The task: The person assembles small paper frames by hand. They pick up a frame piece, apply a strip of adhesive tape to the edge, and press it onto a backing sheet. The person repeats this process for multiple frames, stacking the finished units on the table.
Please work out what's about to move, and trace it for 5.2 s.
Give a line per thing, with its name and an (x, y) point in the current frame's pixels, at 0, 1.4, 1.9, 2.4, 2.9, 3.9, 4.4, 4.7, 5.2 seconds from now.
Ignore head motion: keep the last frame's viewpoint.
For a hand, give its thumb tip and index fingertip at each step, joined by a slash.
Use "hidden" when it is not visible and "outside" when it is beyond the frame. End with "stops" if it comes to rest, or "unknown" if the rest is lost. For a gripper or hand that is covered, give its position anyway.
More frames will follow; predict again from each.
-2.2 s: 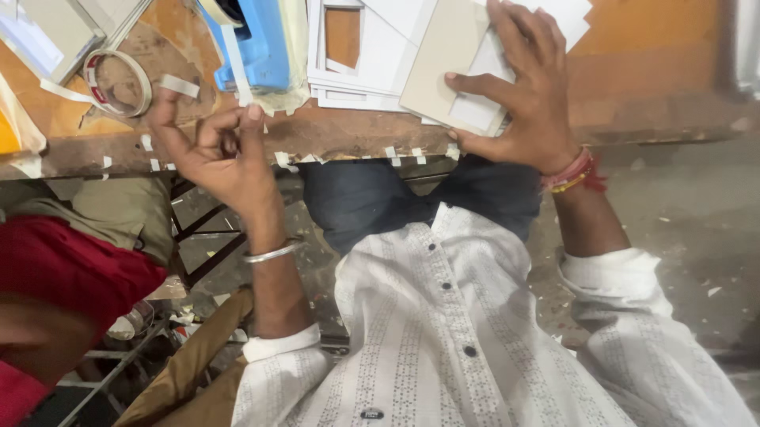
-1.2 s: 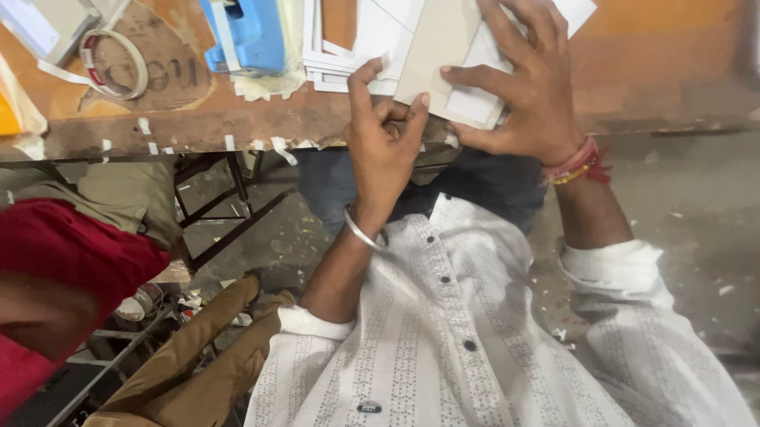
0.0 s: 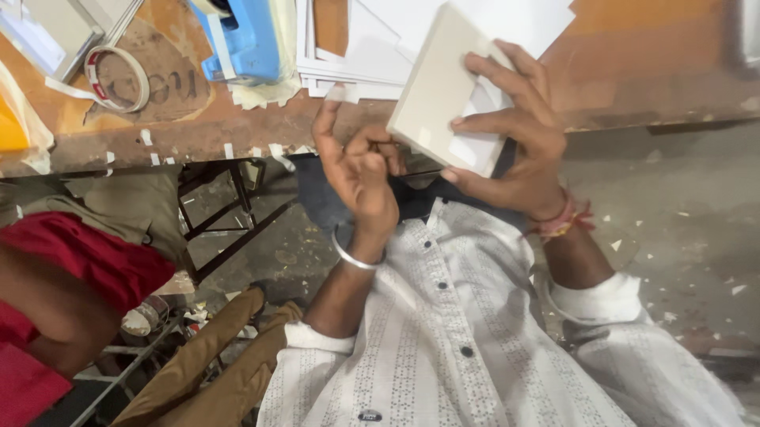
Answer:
white and grey cardboard window frame: hidden (452, 7) (452, 7) (452, 7) (470, 87) (460, 73) (429, 45) (428, 44) (451, 64)
small strip of white tape: (342, 93) (319, 68) (315, 70) (314, 69) (314, 78) (314, 97) hidden hidden hidden
left hand: (383, 140)/(332, 92) (345, 70)/(311, 49) (337, 68)/(307, 49) (337, 65)/(304, 45) (327, 89)/(314, 102) (336, 92)/(305, 79) (388, 135)/(344, 104) (469, 175)/(424, 136) (490, 193)/(455, 169)

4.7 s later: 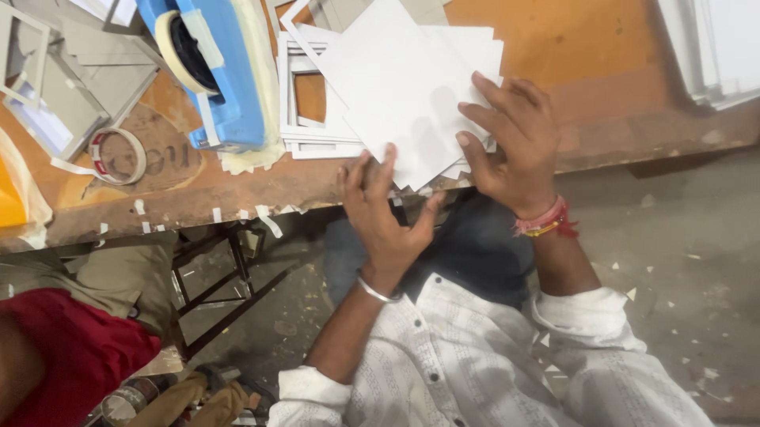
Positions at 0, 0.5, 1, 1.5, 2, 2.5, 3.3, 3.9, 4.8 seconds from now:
white and grey cardboard window frame: (392, 93) (411, 104) (426, 84) (413, 77) (430, 85) (427, 81) (425, 84) (427, 81) (434, 84)
small strip of white tape: hidden hidden (368, 175) (368, 155) (349, 147) (406, 185) (405, 173) hidden hidden
left hand: (438, 194)/(391, 160) (457, 205)/(417, 181) (408, 182)/(363, 161) (401, 172)/(359, 146) (398, 169)/(340, 138) (404, 184)/(403, 173) (401, 170)/(346, 124) (411, 172)/(366, 136) (383, 149)/(354, 114)
right hand: (463, 133)/(468, 110) (495, 175)/(512, 148) (420, 190)/(452, 168) (392, 182)/(394, 152) (392, 178)/(404, 140) (395, 164)/(411, 135) (391, 158)/(399, 136) (402, 153)/(411, 139) (398, 171)/(416, 124)

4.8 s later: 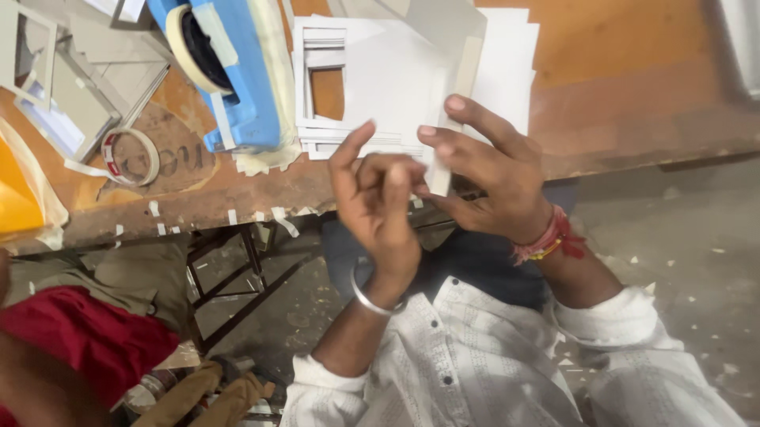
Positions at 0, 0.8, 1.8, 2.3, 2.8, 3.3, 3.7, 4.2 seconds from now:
white and grey cardboard window frame: (455, 89) (419, 117) (445, 107) (442, 110) (457, 107) (456, 111) (462, 115) (460, 122)
small strip of white tape: hidden hidden hidden hidden (229, 113) (175, 145) (114, 148) (201, 175)
left hand: (402, 166)/(370, 127) (424, 231)/(389, 177) (423, 195)/(417, 187) (413, 212)/(401, 204) (233, 124)/(234, 123) (202, 159)/(184, 150) (240, 153)/(148, 138) (263, 179)/(199, 167)
right hand: (416, 185)/(439, 142) (406, 215)/(421, 208) (416, 194)/(429, 190) (431, 191)/(431, 179) (427, 191)/(445, 180) (420, 194)/(438, 186) (424, 197)/(444, 185) (425, 197)/(437, 189)

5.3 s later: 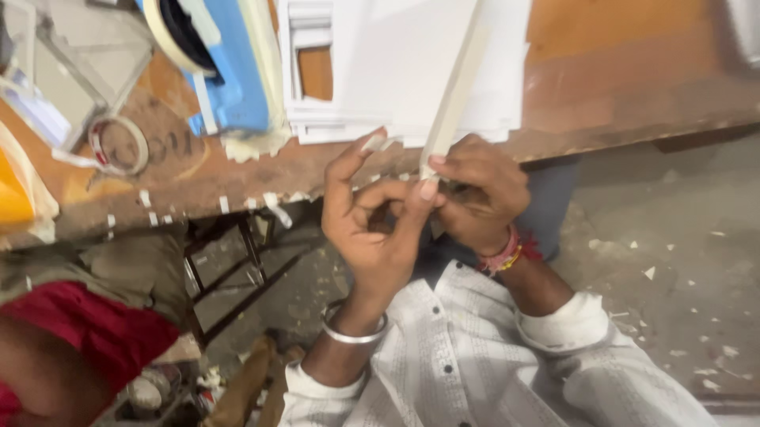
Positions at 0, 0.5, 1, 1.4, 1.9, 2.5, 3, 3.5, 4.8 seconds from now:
white and grey cardboard window frame: (455, 89) (469, 62) (457, 63) (479, 76) (482, 77) (477, 74) (477, 75) (475, 74) (458, 73)
small strip of white tape: (379, 142) (377, 119) (378, 117) (374, 120) (370, 125) (369, 125) (369, 124) (370, 125) (331, 122)
left hand: (424, 186)/(372, 139) (427, 170)/(379, 121) (418, 160)/(379, 117) (424, 163)/(374, 121) (414, 162)/(371, 122) (416, 163)/(372, 123) (415, 164)/(372, 122) (415, 164)/(374, 123) (417, 164)/(329, 125)
right hand: (417, 186)/(434, 157) (431, 175)/(430, 161) (428, 172)/(439, 155) (438, 175)/(422, 162) (420, 189)/(433, 152) (423, 179)/(429, 147) (416, 180)/(429, 145) (415, 181)/(430, 143) (510, 161)/(569, 99)

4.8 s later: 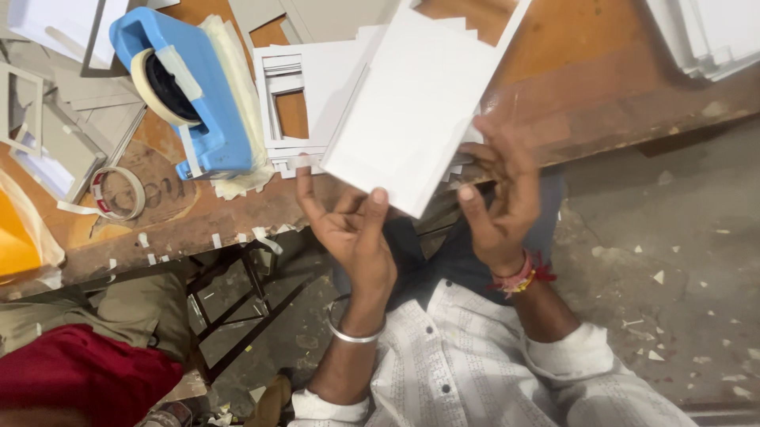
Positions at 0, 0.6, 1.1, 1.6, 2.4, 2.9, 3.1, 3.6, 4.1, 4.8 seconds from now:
white and grey cardboard window frame: (413, 109) (440, 173) (411, 132) (389, 110) (375, 112) (383, 112) (381, 113) (383, 113) (384, 123) (390, 210)
small strip of white tape: (304, 161) (352, 173) (331, 147) (250, 178) (271, 144) (313, 165) (329, 173) (337, 168) (336, 176) hidden
left hand: (383, 192)/(305, 164) (429, 217)/(351, 184) (408, 181)/(331, 154) (330, 176)/(256, 163) (331, 167)/(259, 138) (319, 176)/(311, 167) (326, 174)/(335, 181) (334, 167)/(341, 178) (332, 172)/(339, 175) (359, 229)/(338, 231)
right hand: (464, 183)/(507, 124) (470, 128)/(488, 96) (408, 170)/(400, 166) (385, 177)/(382, 161) (387, 170)/(382, 164) (385, 171)/(382, 165) (384, 169)/(383, 165) (381, 172)/(383, 168) (387, 176)/(386, 173) (402, 270)/(403, 251)

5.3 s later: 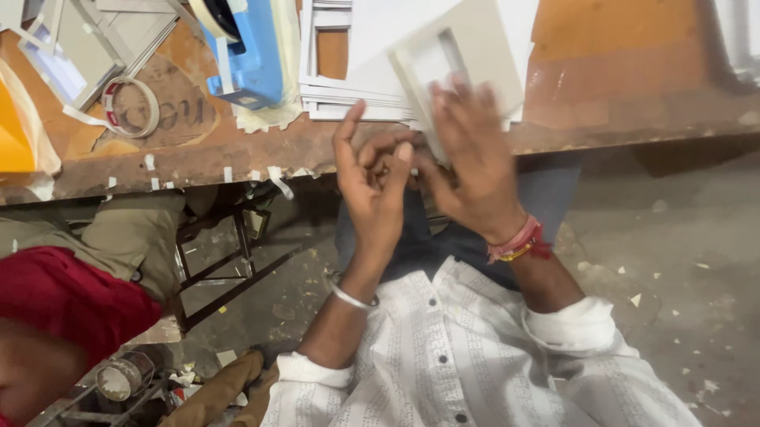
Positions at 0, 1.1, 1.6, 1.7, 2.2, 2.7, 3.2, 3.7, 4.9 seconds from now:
white and grey cardboard window frame: (457, 74) (433, 63) (434, 65) (431, 65) (439, 68) (441, 70) (438, 72) (438, 74) (444, 124)
small strip of white tape: hidden hidden hidden hidden hidden (220, 44) (140, 66) (197, 120) (357, 153)
left hand: (402, 150)/(365, 110) (394, 119)/(395, 101) (386, 119)/(393, 100) (378, 122)/(391, 100) (378, 128)/(387, 100) (212, 56)/(223, 57) (212, 82)/(164, 72) (269, 131)/(198, 126) (443, 181)/(357, 148)
right hand: (426, 157)/(433, 113) (449, 122)/(445, 68) (448, 125)/(452, 85) (448, 125)/(454, 87) (450, 127)/(457, 88) (454, 128)/(460, 90) (453, 129)/(457, 92) (452, 136)/(461, 98) (469, 196)/(468, 150)

